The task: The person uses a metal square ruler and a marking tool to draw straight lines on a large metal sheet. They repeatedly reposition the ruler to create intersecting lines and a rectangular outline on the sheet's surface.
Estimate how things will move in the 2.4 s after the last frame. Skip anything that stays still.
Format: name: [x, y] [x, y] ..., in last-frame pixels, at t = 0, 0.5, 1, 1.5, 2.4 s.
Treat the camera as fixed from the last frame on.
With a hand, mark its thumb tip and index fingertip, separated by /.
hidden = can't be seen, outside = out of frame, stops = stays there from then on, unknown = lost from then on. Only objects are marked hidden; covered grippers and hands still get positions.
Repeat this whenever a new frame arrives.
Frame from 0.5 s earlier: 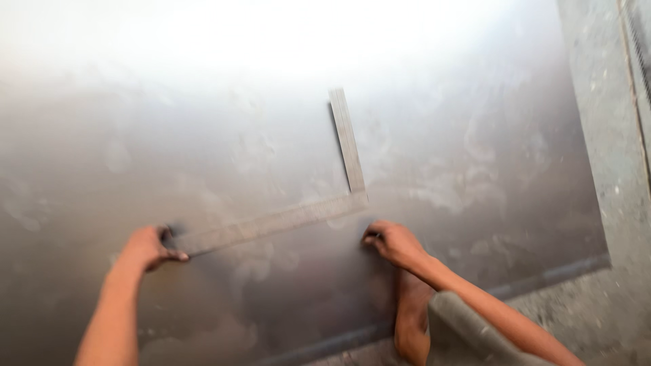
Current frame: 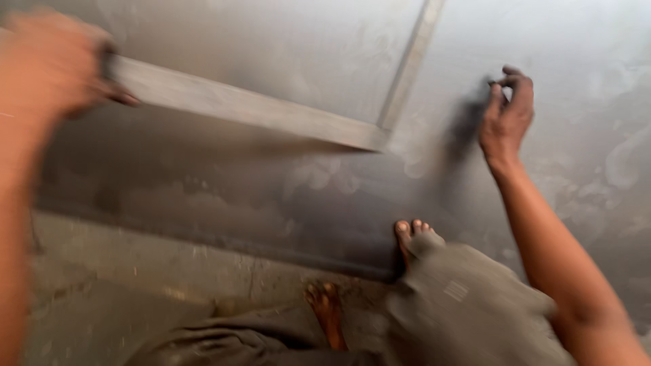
L-shaped metal square ruler: [280, 117] [299, 117] [359, 121] [394, 119] [403, 119]
left hand: [115, 93]/[100, 64] [199, 108]/[181, 77] [249, 106]/[243, 78] [286, 115]/[279, 87] [303, 116]/[297, 90]
right hand: [496, 95]/[501, 87] [465, 102]/[471, 101] [526, 104]/[528, 104] [569, 122]/[572, 119] [459, 171]/[464, 177]

